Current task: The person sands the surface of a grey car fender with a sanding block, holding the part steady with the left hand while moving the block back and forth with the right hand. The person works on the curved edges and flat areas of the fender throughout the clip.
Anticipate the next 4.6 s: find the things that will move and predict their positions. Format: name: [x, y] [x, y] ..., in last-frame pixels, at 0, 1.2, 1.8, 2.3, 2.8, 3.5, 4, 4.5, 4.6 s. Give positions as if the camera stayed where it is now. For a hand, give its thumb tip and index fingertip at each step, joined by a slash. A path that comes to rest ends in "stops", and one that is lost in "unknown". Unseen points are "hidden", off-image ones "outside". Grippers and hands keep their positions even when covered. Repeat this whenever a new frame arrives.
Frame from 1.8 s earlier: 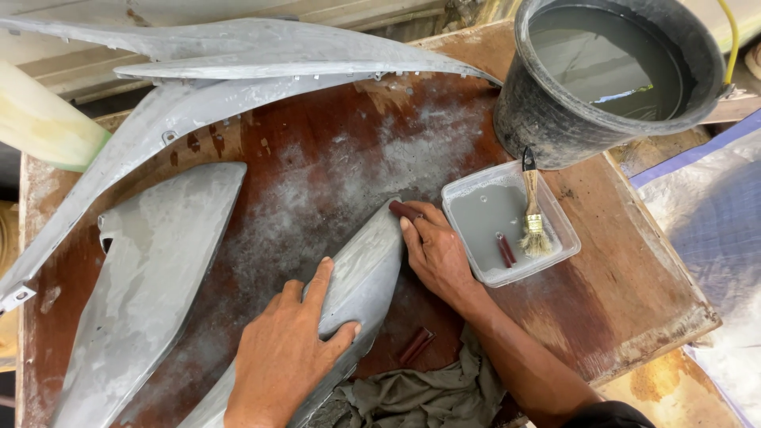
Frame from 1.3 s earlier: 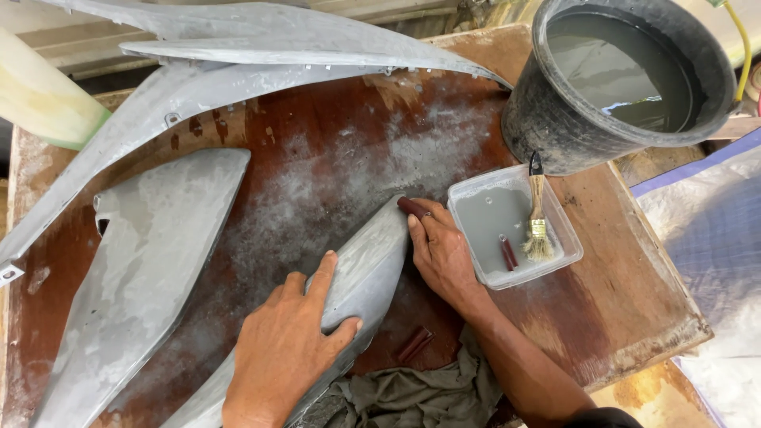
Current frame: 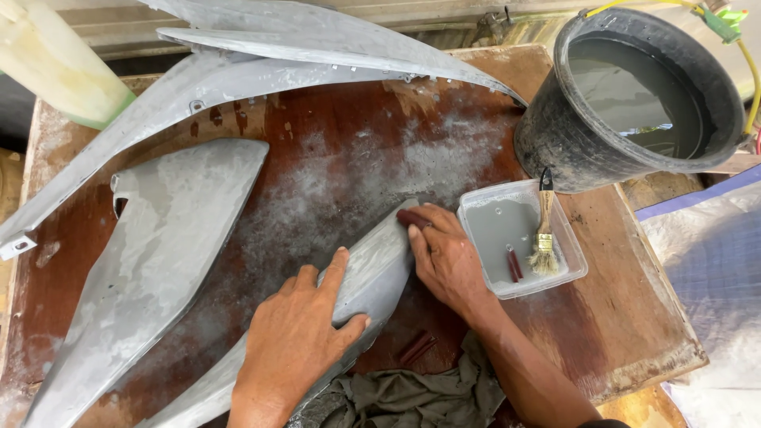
dark red sanding block: [413, 219] [420, 205] [426, 208] [437, 231] [431, 236] [410, 247] [388, 269] [369, 282] [387, 266]
left hand: [361, 319]/[336, 256] [362, 319]/[338, 258] [362, 320]/[338, 257] [361, 319]/[337, 256] [360, 318]/[335, 257] [360, 316]/[332, 252] [358, 317]/[323, 253] [356, 311]/[312, 250] [358, 313]/[314, 254]
right hand: [412, 231]/[406, 225] [421, 216]/[413, 205] [424, 222]/[419, 215] [431, 247]/[429, 244] [426, 253]/[423, 257] [405, 264]/[402, 258] [385, 287]/[376, 262] [369, 303]/[358, 276] [384, 285]/[375, 271]

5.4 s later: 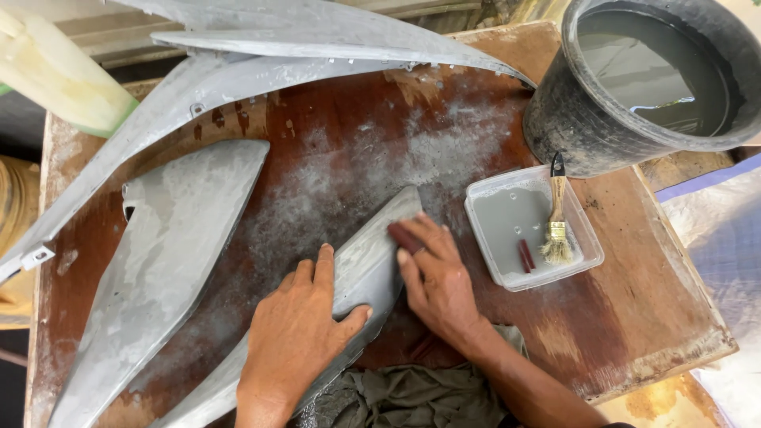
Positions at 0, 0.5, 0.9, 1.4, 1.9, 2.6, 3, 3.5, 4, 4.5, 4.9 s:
dark red sanding block: [405, 238] [400, 230] [401, 219] [399, 221] [398, 217] [384, 242] [420, 219] [415, 231] [416, 225] [420, 218] [411, 230]
left hand: [364, 309]/[318, 250] [359, 311]/[314, 254] [358, 311]/[315, 255] [358, 310]/[313, 254] [357, 312]/[314, 255] [361, 310]/[342, 250] [358, 314]/[336, 250] stops
right hand: [402, 258]/[401, 272] [398, 245]/[389, 233] [402, 236]/[390, 220] [389, 250]/[373, 237] [402, 234]/[394, 229] [390, 256]/[375, 259] [418, 234]/[410, 223] [414, 246]/[401, 230] [416, 239]/[406, 226] [419, 232]/[409, 218] [412, 244]/[399, 232]

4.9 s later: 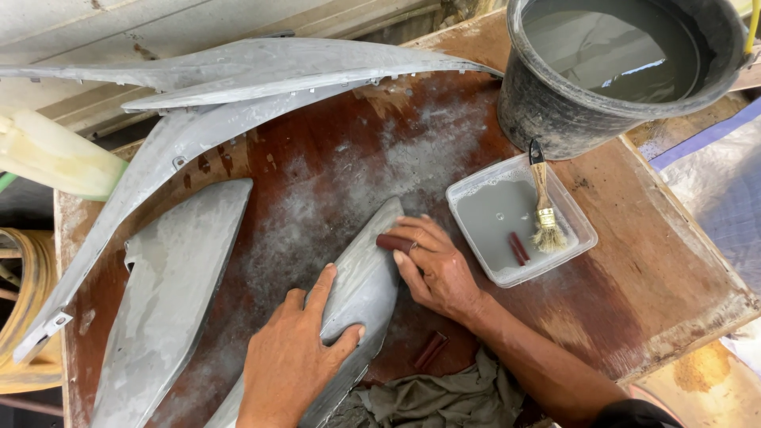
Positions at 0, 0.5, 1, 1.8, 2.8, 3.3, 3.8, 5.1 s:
dark red sanding block: [395, 244] [392, 246] [389, 250] [385, 253] [379, 249] [378, 239] [379, 233] [391, 253]
right hand: [398, 257]/[384, 247] [394, 260]/[383, 251] [392, 264]/[384, 260] [386, 266]/[374, 254] [384, 266]/[376, 266] [385, 250]/[372, 240] [384, 247]/[373, 244] [394, 267]/[385, 264]

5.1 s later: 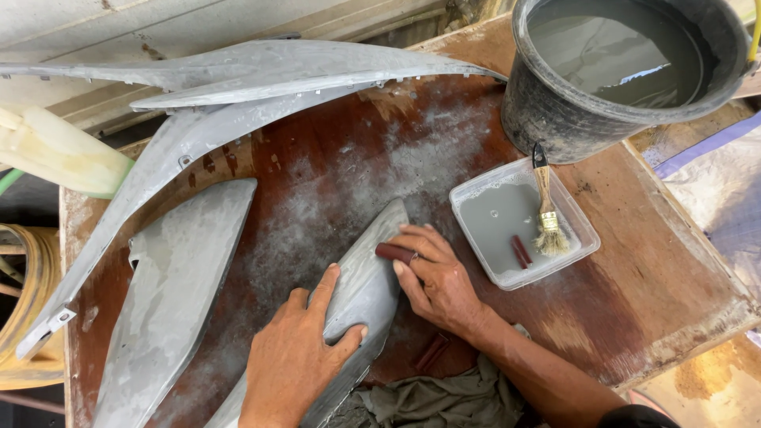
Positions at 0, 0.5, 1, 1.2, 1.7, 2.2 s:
dark red sanding block: [395, 253] [402, 245] [408, 234] [395, 253] stops
right hand: [398, 267]/[388, 265] [402, 258]/[391, 244] [409, 247]/[404, 239] [396, 268]/[383, 255] [395, 272]/[382, 257] [395, 265]/[383, 256]

